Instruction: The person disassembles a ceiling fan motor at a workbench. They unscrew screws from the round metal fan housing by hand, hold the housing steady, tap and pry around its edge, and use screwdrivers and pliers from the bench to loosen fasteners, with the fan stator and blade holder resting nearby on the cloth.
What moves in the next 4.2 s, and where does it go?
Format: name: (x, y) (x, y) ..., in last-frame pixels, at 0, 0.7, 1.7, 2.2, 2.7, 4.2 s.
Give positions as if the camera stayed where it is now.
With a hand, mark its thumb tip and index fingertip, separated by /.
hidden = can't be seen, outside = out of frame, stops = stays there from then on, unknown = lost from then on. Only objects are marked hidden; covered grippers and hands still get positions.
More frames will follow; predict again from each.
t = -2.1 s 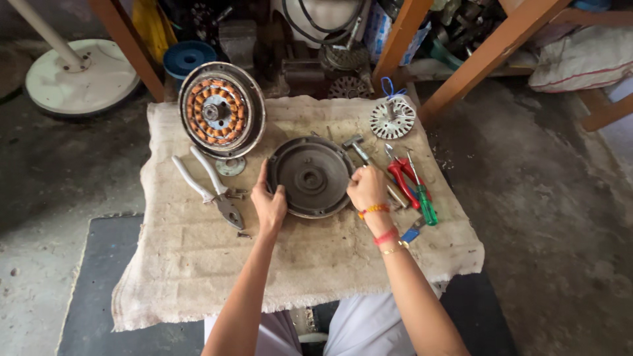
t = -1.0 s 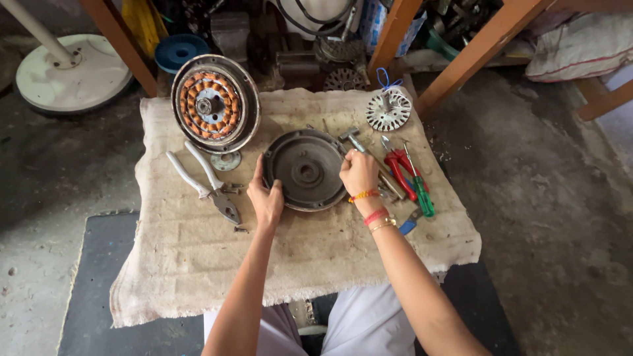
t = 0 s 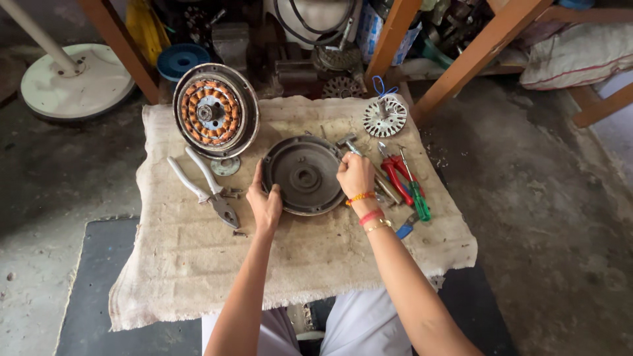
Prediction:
right hand: (344, 161)/(343, 163) (350, 174)/(348, 175) stops

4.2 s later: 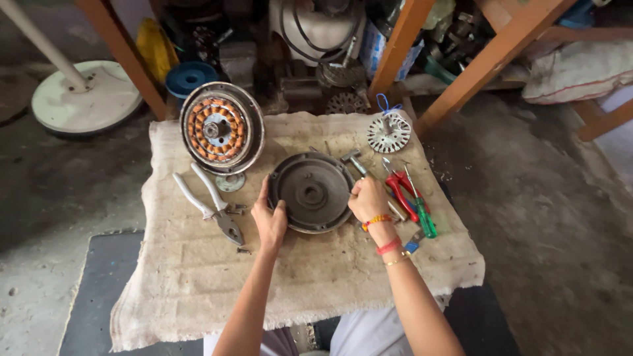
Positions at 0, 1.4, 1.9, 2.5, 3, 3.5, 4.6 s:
right hand: (356, 192)/(354, 192) (349, 204)/(350, 205) (349, 162)/(349, 163) (351, 171)/(349, 172) (353, 173)/(352, 175) (353, 174)/(353, 175) (356, 181)/(355, 183)

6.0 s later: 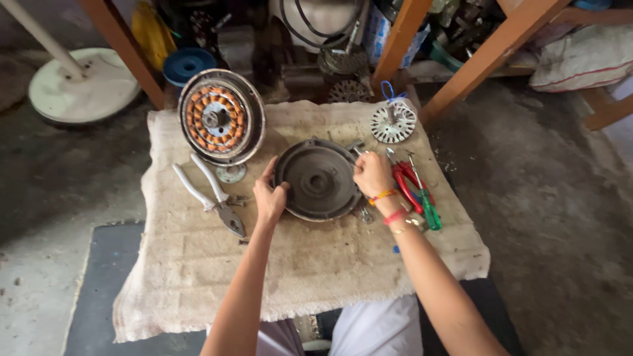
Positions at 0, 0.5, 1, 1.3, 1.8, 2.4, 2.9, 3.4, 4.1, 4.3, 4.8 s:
green-handled screwdriver: (424, 198) (424, 198) (424, 198) (424, 198) (424, 198) (424, 198) (424, 198) (424, 198) (408, 179) (364, 162) (345, 151)
brown sandpaper strip: hidden hidden hidden hidden hidden hidden hidden (364, 198) (376, 216) stops
left hand: (284, 186)/(275, 158) (283, 185)/(274, 156) (300, 202)/(268, 184) (285, 185)/(267, 154) (285, 193)/(269, 160) (285, 193)/(271, 160) (284, 191)/(270, 158) (284, 191)/(271, 159) (286, 189)/(272, 159) (289, 174)/(274, 160) (286, 183)/(278, 155)
right hand: (357, 168)/(357, 169) (358, 171)/(358, 172) (359, 173)/(359, 174) (355, 167)/(354, 169) (347, 156)/(346, 158) (346, 154)/(345, 155) (349, 154)/(346, 155) (371, 186)/(373, 187) (408, 186)/(405, 173) (370, 166)/(363, 159) (346, 158)/(336, 150)

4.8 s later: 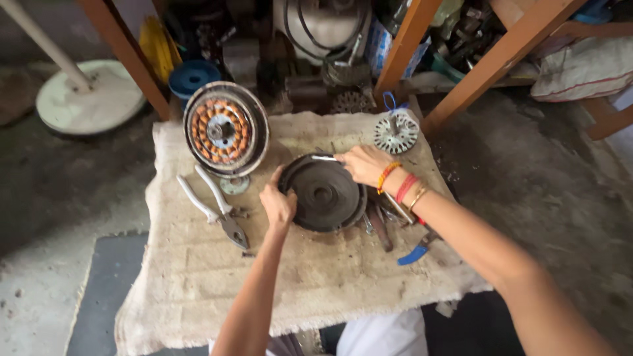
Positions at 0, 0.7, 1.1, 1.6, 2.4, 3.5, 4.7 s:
green-handled screwdriver: (348, 161) (366, 161) (351, 158) (356, 161) (364, 165) (370, 152) (383, 133)
right hand: (349, 167)/(339, 160) (370, 170)/(365, 164) (358, 167)/(350, 162) (363, 169)/(353, 162) (379, 173)/(361, 158) (366, 145)/(368, 129) (368, 105)/(370, 120)

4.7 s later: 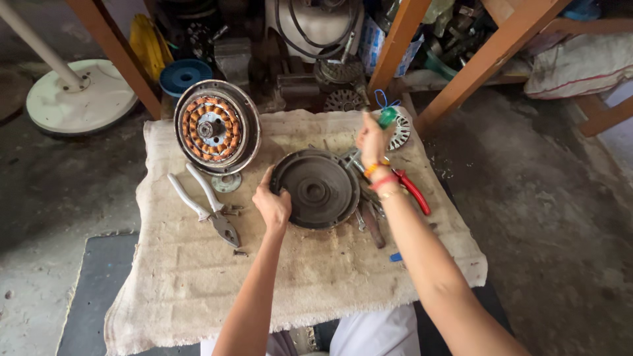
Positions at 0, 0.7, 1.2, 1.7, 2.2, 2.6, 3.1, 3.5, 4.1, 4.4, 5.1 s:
green-handled screwdriver: (377, 131) (333, 114) (340, 119) (356, 126) (352, 135) (350, 132) (394, 175) (390, 183) stops
brown sandpaper strip: (373, 225) (373, 225) (373, 225) (373, 225) (373, 225) (373, 225) (373, 225) (373, 216) (342, 202) (342, 198) (344, 186)
right hand: (362, 103)/(364, 118) (312, 98)/(325, 114) (319, 106)/(329, 124) (337, 108)/(346, 124) (332, 114)/(341, 130) (330, 114)/(337, 131) (387, 175)/(393, 158) (376, 210)/(372, 196) (344, 201)/(341, 195) (339, 197)/(342, 199) (341, 181)/(343, 177)

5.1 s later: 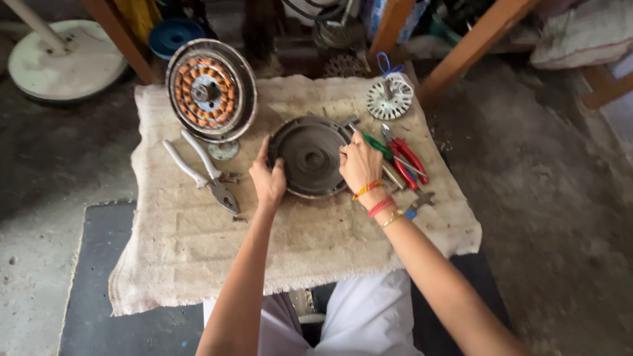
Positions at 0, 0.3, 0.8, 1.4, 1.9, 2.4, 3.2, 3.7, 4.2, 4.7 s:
brown sandpaper strip: (342, 156) (329, 149) (306, 137) (290, 161) hidden hidden hidden hidden hidden hidden
right hand: (339, 152)/(341, 148) (305, 145)/(298, 141) (302, 141)/(300, 145) (297, 152)/(300, 155) (298, 150)/(301, 155) (298, 146)/(303, 151) (293, 147)/(298, 153) (296, 143)/(304, 147) stops

